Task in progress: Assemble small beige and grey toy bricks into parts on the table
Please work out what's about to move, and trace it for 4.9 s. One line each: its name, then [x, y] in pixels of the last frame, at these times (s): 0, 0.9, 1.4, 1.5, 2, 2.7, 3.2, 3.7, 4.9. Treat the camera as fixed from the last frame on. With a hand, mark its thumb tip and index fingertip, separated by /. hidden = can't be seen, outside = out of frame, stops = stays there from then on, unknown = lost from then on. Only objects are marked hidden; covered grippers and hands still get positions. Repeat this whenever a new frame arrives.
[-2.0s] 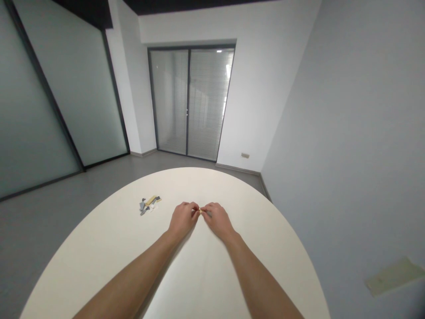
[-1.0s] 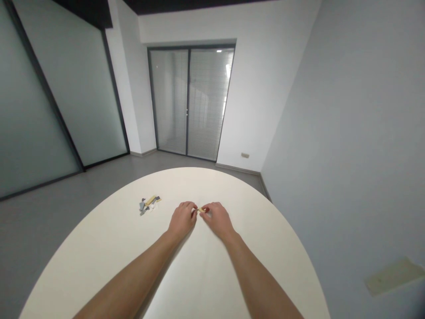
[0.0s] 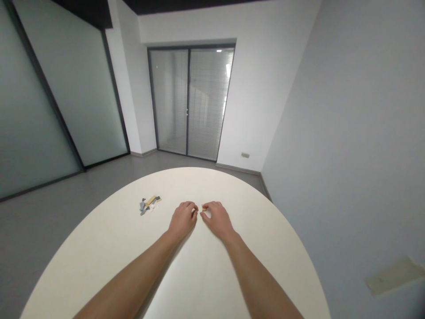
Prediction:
beige toy brick assembly: [204, 210] [219, 200] [228, 200] stops
left hand: [195, 211]/[198, 211] [195, 212]/[198, 211] [194, 212]/[198, 212] [194, 212]/[197, 212] [195, 212]/[198, 211] [194, 211]/[194, 209] [188, 208]/[183, 203] [188, 208]/[182, 204] [193, 211]/[198, 206]
right hand: [203, 212]/[203, 209] [213, 208]/[218, 199] [223, 205]/[229, 199] [224, 205]/[230, 199] [214, 208]/[213, 203] [213, 209]/[210, 204] stops

